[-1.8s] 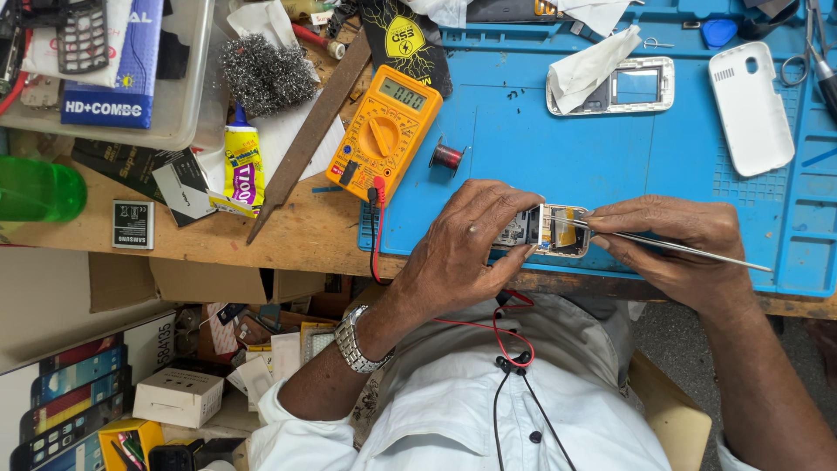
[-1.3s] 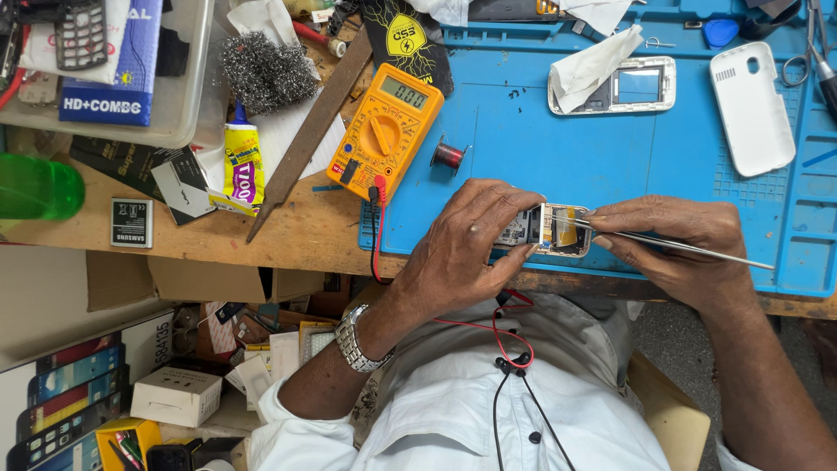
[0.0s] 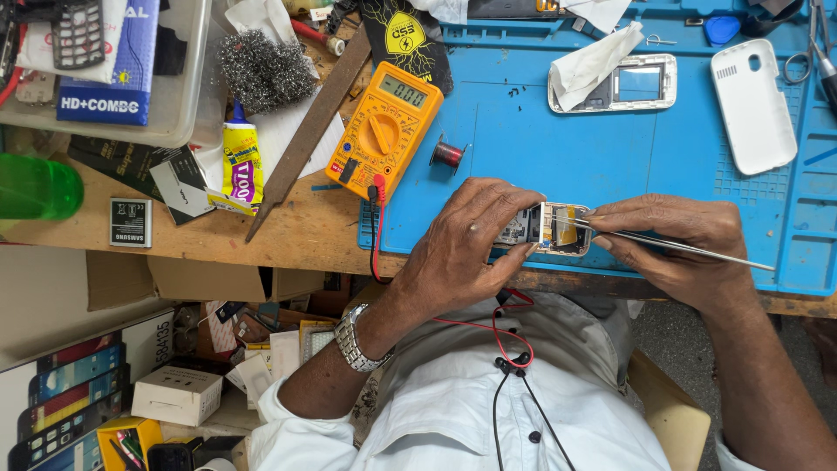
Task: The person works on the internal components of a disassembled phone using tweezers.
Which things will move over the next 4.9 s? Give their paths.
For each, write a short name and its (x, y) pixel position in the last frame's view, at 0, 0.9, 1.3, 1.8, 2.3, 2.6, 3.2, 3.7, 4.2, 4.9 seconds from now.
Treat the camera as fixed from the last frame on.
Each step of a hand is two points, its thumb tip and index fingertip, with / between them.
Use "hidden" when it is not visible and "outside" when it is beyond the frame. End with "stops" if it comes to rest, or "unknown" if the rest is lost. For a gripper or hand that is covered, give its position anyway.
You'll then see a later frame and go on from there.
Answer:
long metal tweezers: (667, 243) (669, 243) (668, 241) (706, 231) (677, 176) (664, 187) (670, 213) (674, 218) (677, 212) (676, 209)
right hand: (602, 245)/(601, 224) (603, 241)/(599, 223) (603, 243)/(599, 221) (630, 224)/(629, 208) (595, 200)/(602, 191) (591, 203)/(593, 191) (585, 222)/(590, 204) stops

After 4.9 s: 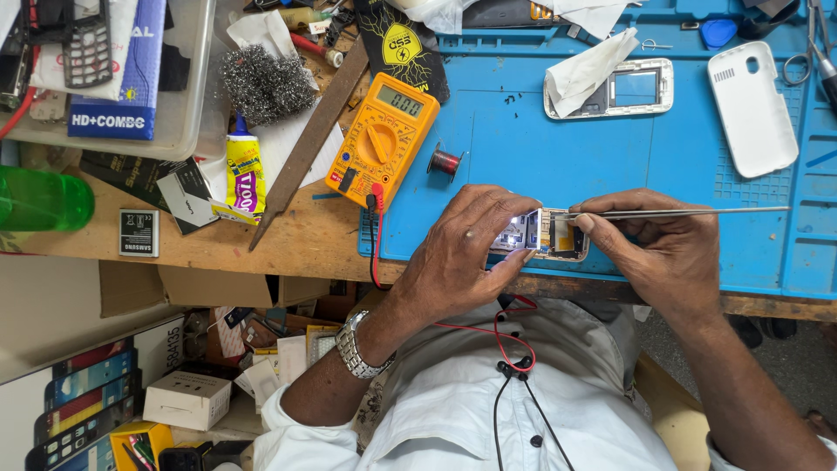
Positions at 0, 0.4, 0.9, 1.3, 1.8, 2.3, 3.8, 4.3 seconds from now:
long metal tweezers: (674, 212) (674, 207) (674, 203) (672, 205) (672, 198) (668, 192) (676, 202) (685, 209)

